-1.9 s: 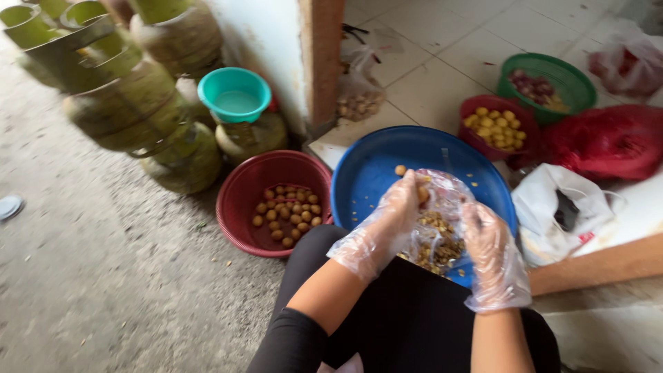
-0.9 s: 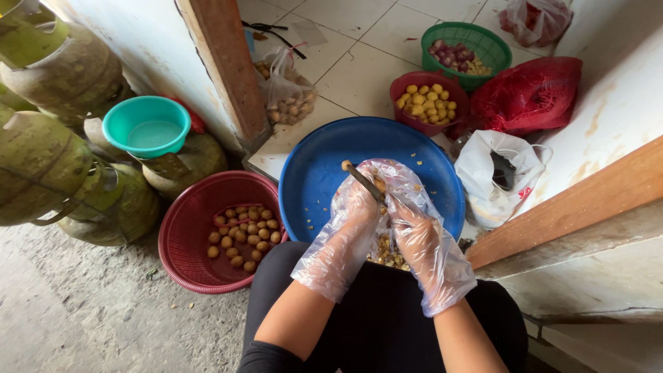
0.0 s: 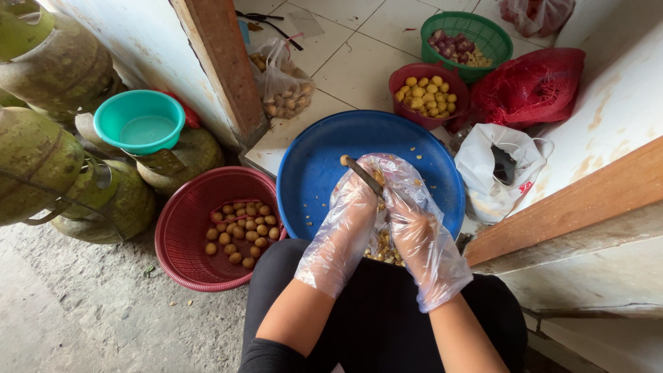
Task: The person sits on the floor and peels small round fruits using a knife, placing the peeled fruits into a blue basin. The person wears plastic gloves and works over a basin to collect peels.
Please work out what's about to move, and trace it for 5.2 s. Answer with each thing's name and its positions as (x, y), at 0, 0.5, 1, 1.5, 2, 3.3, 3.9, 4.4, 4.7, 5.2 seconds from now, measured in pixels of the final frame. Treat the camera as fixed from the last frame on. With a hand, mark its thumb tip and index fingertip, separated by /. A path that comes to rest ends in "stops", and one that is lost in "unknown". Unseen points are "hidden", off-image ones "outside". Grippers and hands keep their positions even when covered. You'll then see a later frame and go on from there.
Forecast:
small paring knife: (373, 184) (386, 174) (379, 185) (385, 181) (389, 185) (384, 179) (389, 177) (406, 168) (386, 181) (392, 173)
small round yellow potato: (377, 179) (386, 191) (381, 185) (387, 193) (388, 194) (390, 180) (386, 186) (402, 185) (390, 187) (394, 192)
left hand: (372, 164)/(386, 170) (382, 178)/(389, 182) (377, 168)/(386, 168) (388, 177)/(399, 181) (386, 186)/(394, 175) (378, 166)/(385, 170) (380, 162)/(391, 159) (386, 166)/(400, 172) (373, 164)/(384, 166) (396, 176)/(403, 187)
right hand: (394, 213)/(388, 196) (397, 200)/(392, 193) (395, 207)/(394, 198) (397, 204)/(395, 198) (400, 206)/(398, 211) (403, 206)/(399, 192) (399, 202)/(396, 204) (413, 195)/(409, 212) (397, 206)/(395, 197) (404, 209)/(397, 201)

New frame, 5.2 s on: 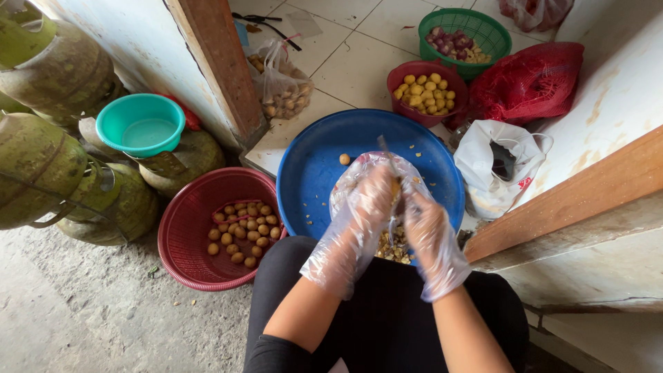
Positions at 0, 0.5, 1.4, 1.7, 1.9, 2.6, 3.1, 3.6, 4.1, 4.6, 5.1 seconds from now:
small paring knife: (393, 168) (383, 174) (381, 181) (381, 178) (396, 170) (392, 173) (392, 170) (383, 180) (395, 171) (382, 181) (402, 167)
left hand: (396, 171)/(403, 181) (382, 156)/(391, 157) (372, 165)/(384, 170) (377, 157)/(389, 161) (389, 173)/(390, 169) (384, 167)/(391, 166) (378, 156)/(395, 172) (382, 161)/(386, 166) (391, 162)/(401, 165) (381, 161)/(389, 170) (394, 173)/(401, 182)

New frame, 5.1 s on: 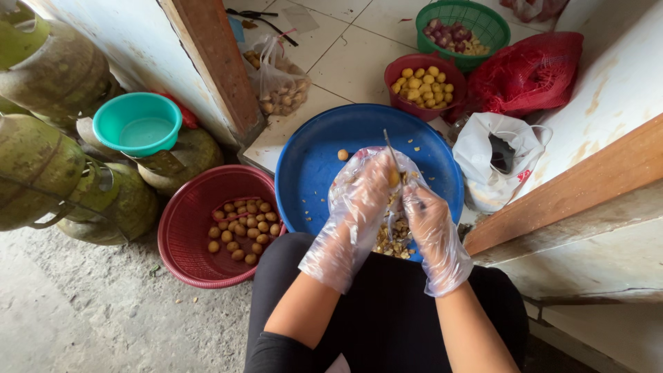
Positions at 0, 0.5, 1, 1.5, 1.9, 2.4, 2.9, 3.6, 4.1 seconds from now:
small paring knife: (396, 162) (379, 174) (383, 173) (389, 166) (389, 167) (377, 175) (383, 170) (378, 178) (377, 177)
small round yellow potato: (393, 176) (383, 171) (384, 176) (379, 172) (394, 180) (382, 172) (389, 181) (383, 176) (383, 177)
left hand: (386, 169)/(394, 177) (372, 157)/(385, 160) (372, 154)/(384, 154) (371, 153)/(387, 162) (382, 173)/(400, 182) (376, 170)/(387, 171) (378, 168)/(395, 169) (371, 163)/(385, 165) (378, 165)/(385, 168)
right hand: (401, 187)/(397, 201) (394, 200)/(392, 181) (395, 196)/(392, 191) (401, 197)/(397, 203) (400, 194)/(399, 181) (397, 199)/(394, 182) (397, 194)/(394, 183) (396, 202)/(393, 191) (395, 203)/(391, 189)

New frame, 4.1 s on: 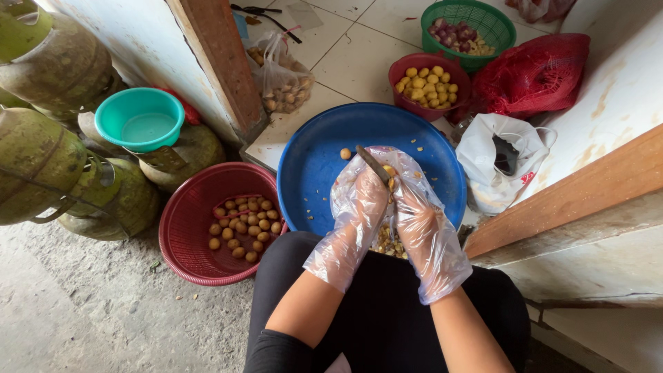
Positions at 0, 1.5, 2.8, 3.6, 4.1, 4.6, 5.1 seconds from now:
small paring knife: (381, 173) (385, 171) (400, 166) (388, 170) (408, 158) (392, 167) (393, 167)
small round yellow potato: (387, 173) (388, 168) (391, 170) (393, 169) (407, 177) (398, 171) (397, 170)
left hand: (383, 161)/(390, 164) (382, 156)/(392, 157) (374, 152)/(392, 152) (381, 156)/(401, 162) (404, 163)/(421, 175) (384, 159)/(394, 159) (376, 157)/(387, 154)
right hand: (399, 199)/(396, 185) (400, 197)/(399, 179) (409, 189)/(405, 200) (407, 201)/(404, 176) (409, 183)/(406, 195) (405, 194)/(403, 185) (407, 193)/(403, 189)

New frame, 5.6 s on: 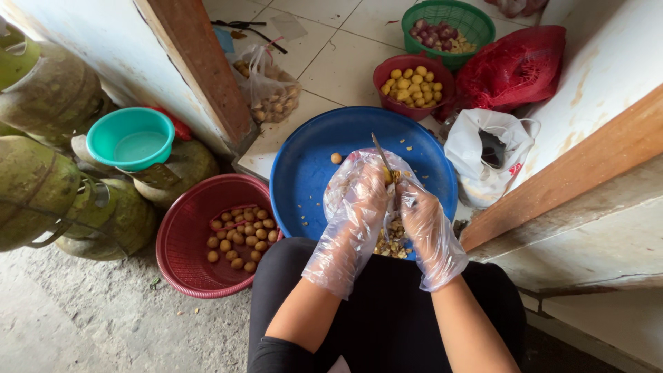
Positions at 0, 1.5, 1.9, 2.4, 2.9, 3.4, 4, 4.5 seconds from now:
small paring knife: (386, 164) hidden (380, 176) (391, 189) (382, 190) (373, 190) (377, 173) (382, 169)
small round yellow potato: (387, 175) (389, 180) (378, 179) (381, 179) (378, 183) (377, 189) (374, 181) (384, 179)
left hand: (378, 158)/(384, 163) (374, 169)/(393, 173) (362, 171)/(380, 171) (362, 167)/(386, 169) (360, 174)/(370, 168) (368, 177)/(380, 184) (362, 174)/(375, 170) (370, 163)/(390, 168)
right hand: (396, 190)/(394, 180) (399, 194)/(396, 197) (387, 194)/(387, 212) (396, 195)/(393, 206) (391, 201)/(395, 210) (388, 210)/(385, 195) (390, 201)/(385, 198) (397, 197)/(395, 190)

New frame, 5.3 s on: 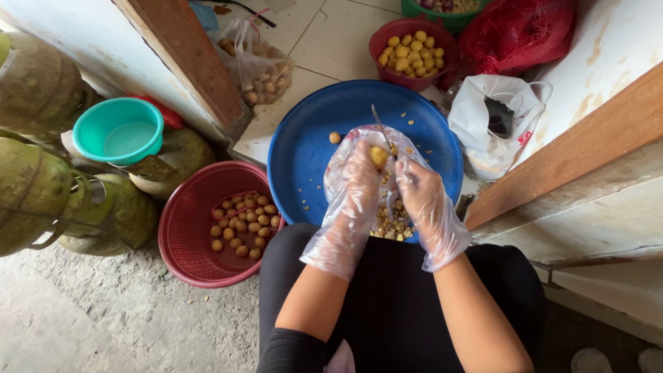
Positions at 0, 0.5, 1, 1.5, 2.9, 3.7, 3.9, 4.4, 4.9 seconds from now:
small paring knife: (385, 137) (368, 150) (376, 141) (393, 135) (378, 145) (377, 148) (380, 144) (398, 136) (398, 136)
small round yellow potato: (378, 156) (375, 147) (381, 153) (396, 160) (378, 153) (384, 154) (388, 158) (384, 153) (378, 151)
left hand: (363, 138)/(381, 143) (357, 142)/(378, 141) (365, 140)/(384, 143) (381, 149)/(399, 152) (382, 146)/(384, 131) (376, 139)/(379, 132) (373, 136)/(377, 135) (369, 137)/(391, 144) (378, 131)/(380, 133)
right hand: (396, 164)/(392, 174) (389, 177)/(387, 159) (394, 171)/(390, 166) (400, 162)/(392, 167) (394, 166)/(390, 165) (397, 173)/(395, 161) (396, 167)/(391, 170) (406, 161)/(398, 164) (407, 157)/(397, 157)

